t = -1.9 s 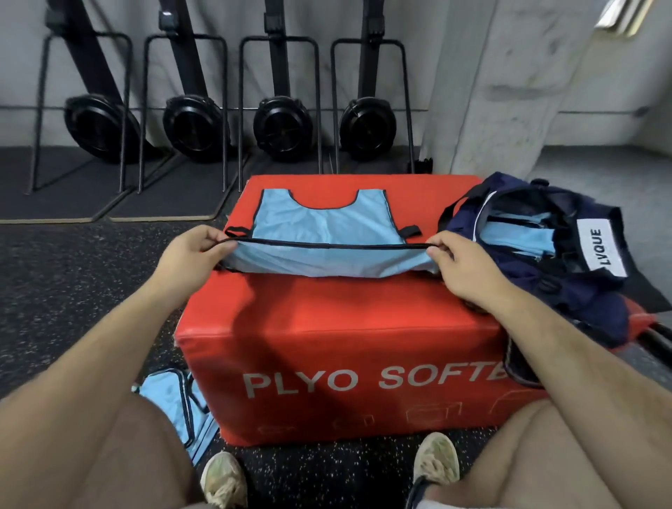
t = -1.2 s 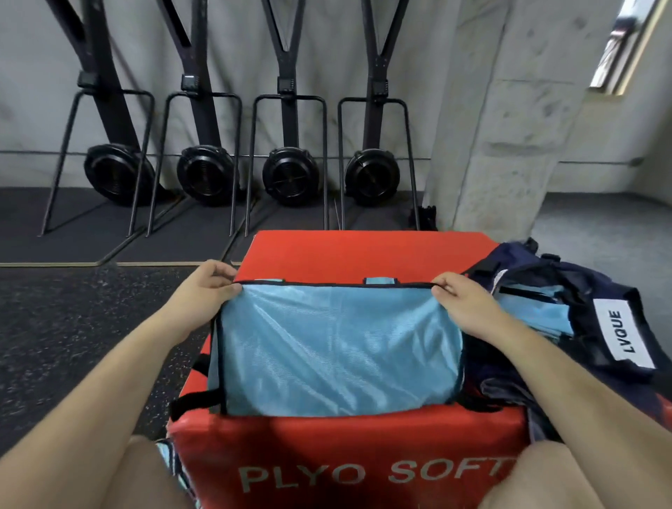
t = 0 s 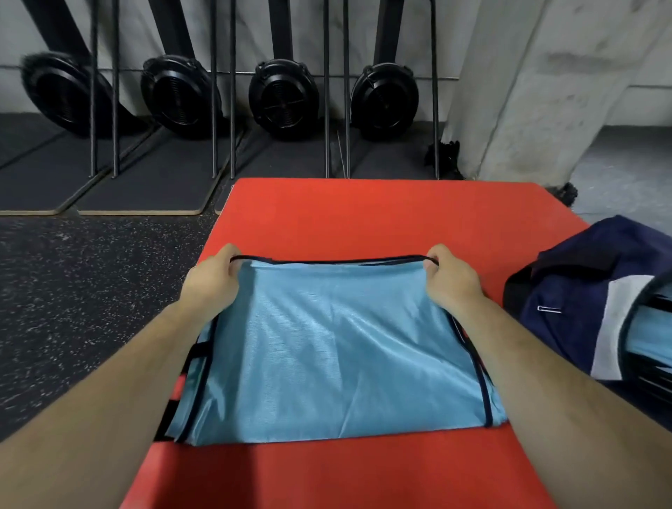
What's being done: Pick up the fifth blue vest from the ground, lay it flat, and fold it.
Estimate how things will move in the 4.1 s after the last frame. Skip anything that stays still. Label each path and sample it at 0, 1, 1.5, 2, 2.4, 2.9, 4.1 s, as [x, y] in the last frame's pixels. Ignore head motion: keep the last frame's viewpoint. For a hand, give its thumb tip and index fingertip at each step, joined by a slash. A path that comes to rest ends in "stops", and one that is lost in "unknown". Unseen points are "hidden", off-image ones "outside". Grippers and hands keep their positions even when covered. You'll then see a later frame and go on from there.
light blue vest with black trim: [336, 352] [331, 327] [334, 148] [339, 329] [343, 349] [341, 382] [342, 364]
left hand: [235, 259]/[237, 262] [220, 234]/[221, 235] [143, 117]/[160, 98] [232, 403]/[242, 386] [239, 418]/[246, 405] [407, 469]/[394, 449] [473, 412]/[460, 404]
right hand: [431, 260]/[431, 262] [438, 240]/[420, 235] [519, 137]/[501, 117] [456, 406]/[447, 392] [462, 415]/[453, 391] [443, 459]/[449, 435] [482, 397]/[502, 412]

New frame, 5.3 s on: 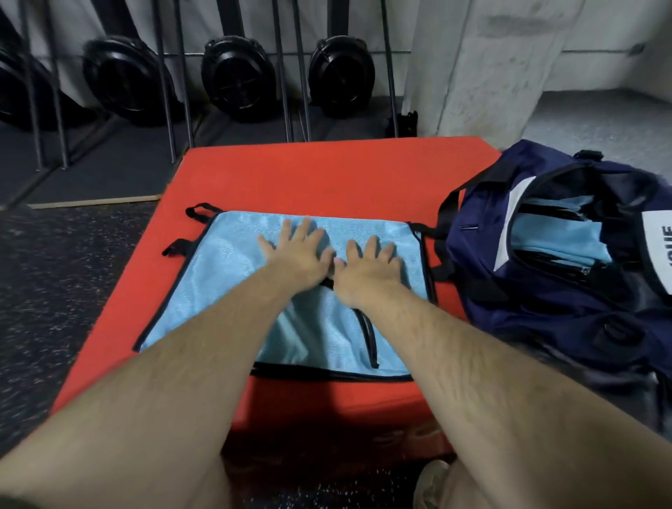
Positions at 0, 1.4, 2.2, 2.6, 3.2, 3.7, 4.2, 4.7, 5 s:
light blue vest with black trim: [310, 294] [309, 286] [308, 284] [303, 283] [297, 284] [261, 293] [286, 311] [308, 309] [298, 308]
left hand: [329, 248]/[321, 229] [221, 267]/[212, 241] [200, 247]/[188, 254] [189, 234]/[177, 226] [174, 245]/[179, 230] [148, 203]/[173, 186] [290, 217]/[303, 204] [350, 213]/[360, 210] [308, 237]/[311, 248]
right hand: [341, 259]/[356, 240] [201, 315]/[207, 267] [141, 390]/[163, 355] [167, 364]/[156, 337] [159, 353]/[142, 341] [152, 331]/[142, 302] [308, 331]/[303, 290] [348, 315]/[354, 298] [313, 296]/[306, 270]

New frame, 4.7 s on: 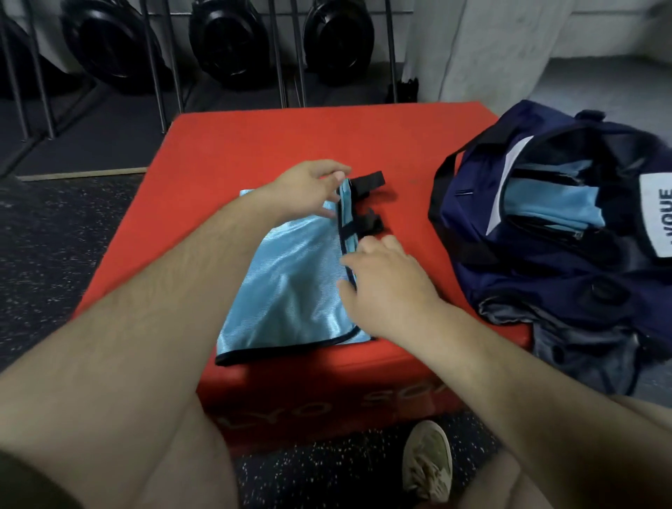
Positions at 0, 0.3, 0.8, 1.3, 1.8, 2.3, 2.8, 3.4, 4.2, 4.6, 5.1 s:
light blue vest with black trim: [299, 273] [290, 274] [305, 276] [300, 270] [307, 271] [296, 253] [297, 258] [290, 261] [285, 253] [289, 249] [292, 273]
left hand: [342, 176]/[352, 174] [299, 202]/[303, 214] [295, 207]/[295, 187] [282, 198]/[277, 173] [291, 215]/[284, 196] [311, 260]/[305, 233] [297, 264]/[293, 236] [279, 308]/[269, 265] [298, 312]/[296, 306] [266, 312]/[266, 290] [230, 260]/[226, 264]
right hand: [338, 278]/[344, 261] [304, 261]/[297, 235] [298, 207]/[299, 186] [294, 207]/[295, 178] [313, 214]/[321, 193] [320, 263]/[314, 231] [312, 266]/[315, 234] [315, 299]/[314, 264] [313, 334]/[312, 300] [334, 294]/[341, 286] [354, 266]/[360, 261]

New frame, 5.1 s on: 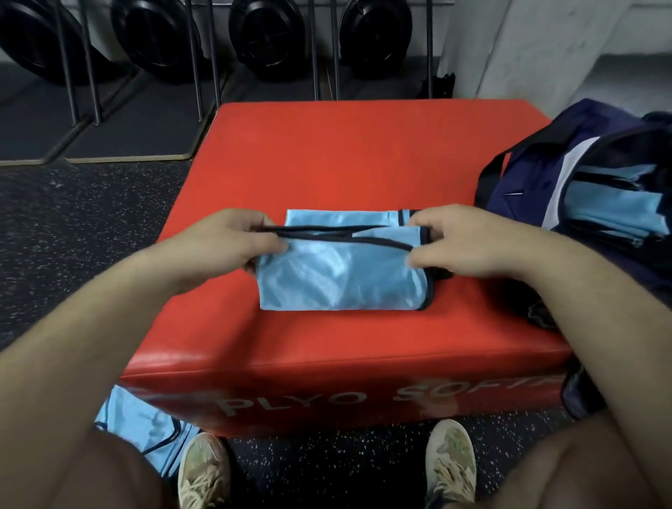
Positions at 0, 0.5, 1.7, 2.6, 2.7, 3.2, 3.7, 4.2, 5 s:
light blue vest with black trim: [344, 262] [344, 249] [348, 251] [338, 247] [338, 244] [340, 236] [342, 235] [343, 252] [339, 250]
left hand: [285, 247]/[281, 250] [293, 210]/[282, 223] [321, 231]/[323, 198] [314, 284]/[310, 278] [341, 294]/[322, 283] [342, 280]/[328, 271] [315, 281]/[316, 266] [318, 267]/[310, 261] [311, 222]/[300, 218]
right hand: [406, 259]/[412, 255] [396, 216]/[396, 212] [369, 241]/[366, 216] [361, 304]/[349, 266] [362, 299]/[346, 268] [364, 291]/[358, 264] [370, 264]/[373, 259] [388, 265]/[387, 257] [367, 221]/[367, 223]

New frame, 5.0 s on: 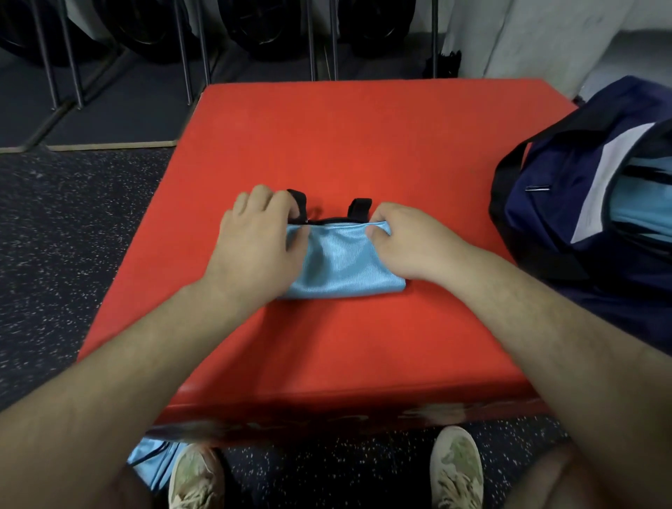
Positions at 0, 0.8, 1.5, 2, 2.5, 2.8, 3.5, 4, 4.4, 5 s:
light blue vest with black trim: [338, 257] [333, 259] [338, 263] [331, 266] [323, 268] [326, 264] [294, 194] [303, 200] [378, 141] outside
left hand: [305, 227]/[292, 221] [339, 282]/[324, 216] [334, 296]/[329, 227] [311, 266]/[309, 217] [315, 302]/[307, 218] [297, 273]/[257, 209] [307, 214]/[285, 171] [303, 213]/[298, 154] [341, 171]/[314, 125] [638, 108]/[648, 21]
right hand: [370, 223]/[369, 224] [323, 283]/[337, 214] [339, 300]/[336, 230] [339, 240]/[331, 210] [328, 252]/[322, 223] [336, 258]/[351, 256] [313, 196]/[323, 132] [317, 204]/[307, 157] [365, 168]/[394, 96] outside

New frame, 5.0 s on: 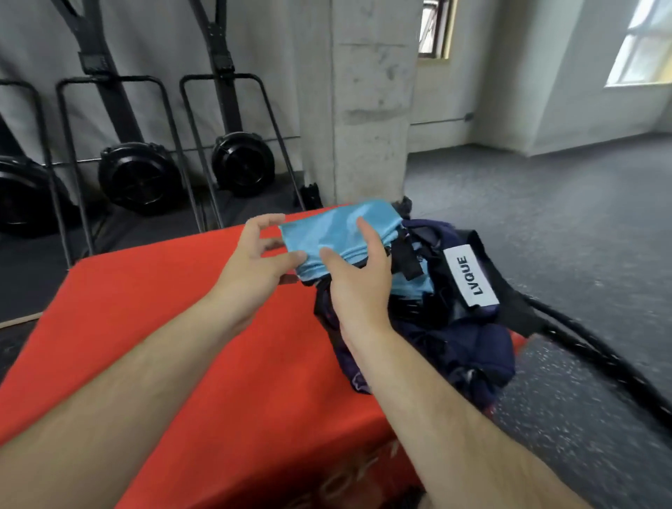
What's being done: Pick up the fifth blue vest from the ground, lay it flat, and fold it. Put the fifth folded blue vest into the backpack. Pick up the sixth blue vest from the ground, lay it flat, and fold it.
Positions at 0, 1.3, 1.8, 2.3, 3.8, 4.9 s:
light blue vest with black trim: [341, 239] [392, 239] [387, 245] [383, 250] hidden hidden
navy blue backpack: [436, 310] [407, 310] [400, 313] [392, 315] hidden hidden
left hand: [304, 254]/[289, 219] [350, 230]/[355, 217] [338, 239]/[344, 207] [339, 254]/[338, 227] outside outside
right hand: [323, 246]/[355, 216] [380, 244]/[403, 225] unknown

